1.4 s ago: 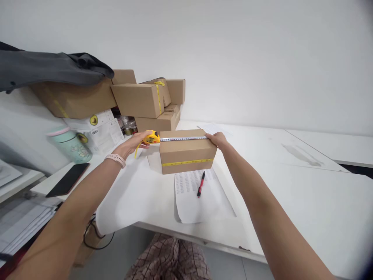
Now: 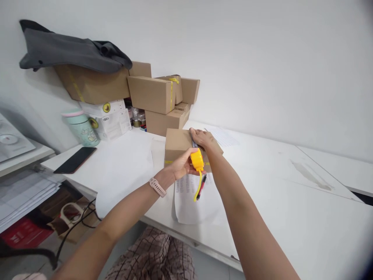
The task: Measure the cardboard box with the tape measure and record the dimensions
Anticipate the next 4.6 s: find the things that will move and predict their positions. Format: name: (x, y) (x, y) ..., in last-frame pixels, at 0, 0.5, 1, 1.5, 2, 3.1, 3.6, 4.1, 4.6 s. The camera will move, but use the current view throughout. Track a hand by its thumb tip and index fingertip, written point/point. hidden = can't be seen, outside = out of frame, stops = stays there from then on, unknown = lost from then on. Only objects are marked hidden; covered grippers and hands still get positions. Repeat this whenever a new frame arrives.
yellow tape measure: (198, 160) (176, 167) (167, 138) (189, 170) (191, 177) (183, 198) stops
small cardboard box with yellow tape: (188, 147) (190, 150) (193, 149) (195, 139) (194, 139) (192, 155) (193, 151) stops
red and black pen: (202, 186) (202, 186) (202, 186) (202, 186) (202, 186) (202, 186) (200, 191) (222, 196) (218, 187)
left hand: (199, 149)/(202, 159) (182, 166)/(179, 158) (170, 133)/(168, 133) (192, 166)/(195, 165) (194, 169)/(195, 168) (187, 209)/(185, 192) stops

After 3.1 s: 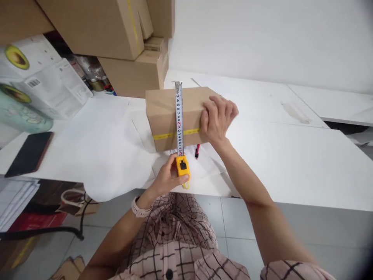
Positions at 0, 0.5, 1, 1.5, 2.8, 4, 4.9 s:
red and black pen: (198, 150) (198, 154) (226, 156) (218, 147) (218, 140) stops
right hand: (205, 112)/(201, 109) (195, 146)/(198, 144) (224, 158)/(215, 158) (201, 144)/(203, 148) (203, 144)/(209, 149) stops

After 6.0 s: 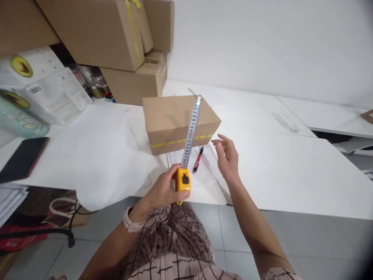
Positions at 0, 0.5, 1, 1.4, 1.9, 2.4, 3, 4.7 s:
yellow tape measure: (184, 180) (175, 189) (120, 110) (129, 111) (131, 107) (154, 112) (114, 114) (127, 107)
left hand: (189, 192)/(186, 173) (176, 206)/(181, 183) (119, 100)/(128, 111) (129, 100)/(134, 111) (130, 95)/(138, 107) (155, 99)/(162, 107) (110, 100)/(122, 110) (128, 99)/(135, 109)
right hand: (218, 143)/(217, 134) (232, 109)/(220, 113) (215, 94)/(214, 102) (204, 104)/(206, 103) (207, 102)/(206, 98) (162, 99)/(168, 111) (210, 97)/(214, 100) (199, 102)/(202, 107)

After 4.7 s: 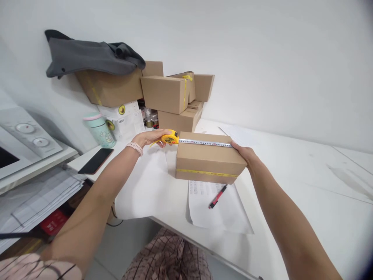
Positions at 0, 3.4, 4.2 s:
yellow tape measure: (170, 138) (244, 195) (172, 187)
left hand: (174, 133)/(175, 140) (248, 181)/(238, 181) (174, 175)/(171, 173)
right hand: (230, 142)/(232, 147) (244, 143)/(230, 141) (259, 143)/(246, 142)

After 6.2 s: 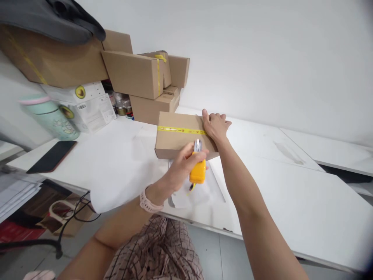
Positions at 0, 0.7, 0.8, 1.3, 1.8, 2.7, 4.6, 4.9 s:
yellow tape measure: (198, 169) (198, 141) (198, 142) (200, 144) (197, 148) (194, 186) (195, 192) (152, 173)
left hand: (208, 152)/(204, 148) (207, 126)/(202, 113) (207, 128)/(201, 111) (208, 136)/(200, 106) (206, 139)/(187, 115) (196, 160)/(197, 168) (199, 170)/(197, 167) (151, 159)/(147, 153)
right hand: (204, 110)/(205, 120) (206, 116)/(201, 118) (205, 119)/(199, 123) (198, 128)/(202, 134) (201, 114)/(204, 124) (191, 107)/(196, 111) (191, 103)/(192, 116) (190, 108)/(194, 119)

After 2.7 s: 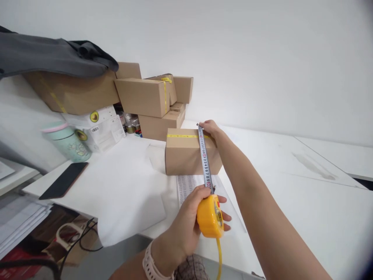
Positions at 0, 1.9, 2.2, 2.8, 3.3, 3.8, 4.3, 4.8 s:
yellow tape measure: (210, 216) (212, 224) (164, 204) (165, 204) (173, 192) (189, 250) (178, 226) (205, 144)
small cardboard box with yellow tape: (192, 152) (192, 152) (196, 153) (198, 164) (202, 158) (205, 157) stops
red and black pen: (213, 191) (213, 191) (213, 191) (213, 191) (213, 191) (213, 191) (213, 191) (209, 200)
left hand: (211, 187)/(212, 195) (215, 199)/(211, 192) (162, 189)/(157, 181) (166, 190)/(162, 185) (174, 179)/(169, 177) (196, 254)/(196, 242) (187, 234)/(180, 198) (205, 152)/(214, 129)
right hand: (199, 124)/(204, 128) (199, 121)/(201, 133) (199, 126)/(203, 137) (221, 144)/(219, 147) (228, 161)/(223, 161) (279, 178)/(267, 171) (221, 202)/(213, 196) (216, 195)/(213, 199)

